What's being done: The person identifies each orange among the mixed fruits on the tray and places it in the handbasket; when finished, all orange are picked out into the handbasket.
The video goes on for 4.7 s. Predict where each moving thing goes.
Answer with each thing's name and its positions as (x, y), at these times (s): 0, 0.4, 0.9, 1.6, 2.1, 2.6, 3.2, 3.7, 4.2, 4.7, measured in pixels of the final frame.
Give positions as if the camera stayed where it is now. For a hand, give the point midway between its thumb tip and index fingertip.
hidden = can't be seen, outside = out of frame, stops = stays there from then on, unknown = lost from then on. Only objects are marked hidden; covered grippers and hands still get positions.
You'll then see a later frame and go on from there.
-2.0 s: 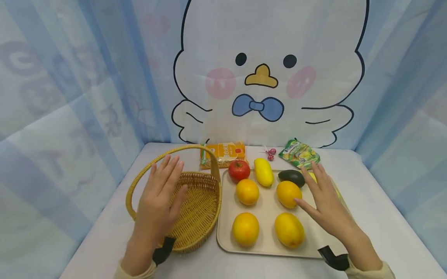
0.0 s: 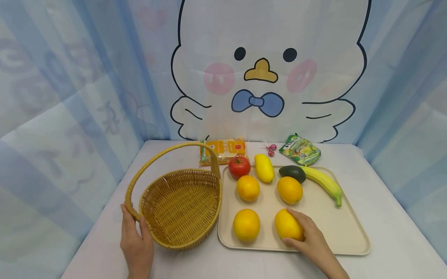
orange: (289, 226) (288, 221) (274, 196) (231, 181) (209, 183) (196, 186) (187, 194) (185, 204) (183, 214) (184, 221)
right hand: (285, 222) (284, 218) (270, 194) (228, 181) (206, 183) (193, 185) (185, 194) (181, 203) (181, 213) (181, 220)

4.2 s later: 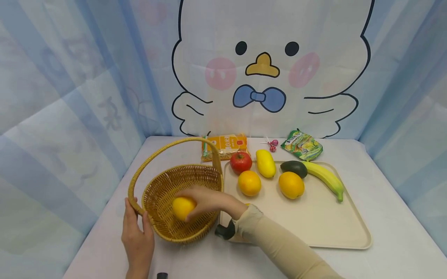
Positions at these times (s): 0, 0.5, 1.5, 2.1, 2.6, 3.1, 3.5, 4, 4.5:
orange: (185, 208) (186, 216) (189, 222) (195, 217) stops
right hand: (182, 208) (183, 214) (180, 215) (181, 209) (180, 202) (186, 193) (196, 187) (215, 183) (237, 185)

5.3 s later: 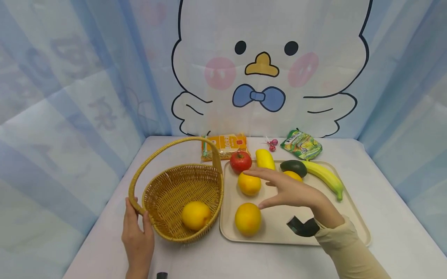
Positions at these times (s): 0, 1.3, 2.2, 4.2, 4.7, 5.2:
orange: (248, 219) (248, 219) (247, 220) (254, 196) (253, 191) (249, 185)

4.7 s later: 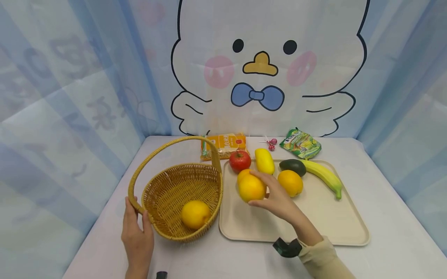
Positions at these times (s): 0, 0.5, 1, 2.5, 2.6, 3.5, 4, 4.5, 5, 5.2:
orange: (252, 189) (248, 183) (239, 181) (225, 178) (224, 178) (217, 176) (216, 173) (214, 171) stops
right hand: (249, 185) (244, 181) (235, 179) (223, 176) (222, 176) (215, 173) (214, 171) (212, 168) stops

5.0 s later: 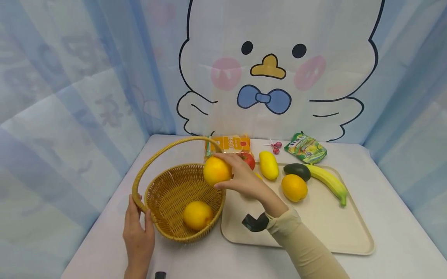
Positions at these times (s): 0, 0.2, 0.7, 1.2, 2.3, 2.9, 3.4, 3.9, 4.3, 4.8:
orange: (217, 171) (216, 172) (213, 174) (210, 179) (208, 191) (207, 196) (207, 202) stops
right hand: (215, 169) (214, 169) (210, 171) (207, 176) (204, 188) (204, 194) (205, 200) (205, 199) (205, 197) (206, 193)

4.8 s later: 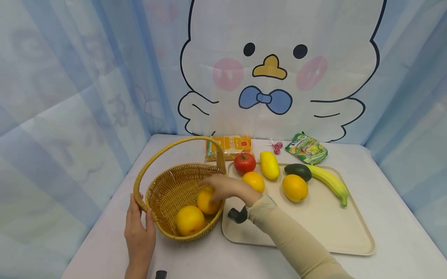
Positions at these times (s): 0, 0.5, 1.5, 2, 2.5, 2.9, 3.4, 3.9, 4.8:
right hand: (207, 193) (212, 187) (240, 173) (253, 169) (262, 165) (264, 164) (261, 166) (259, 169) (253, 179)

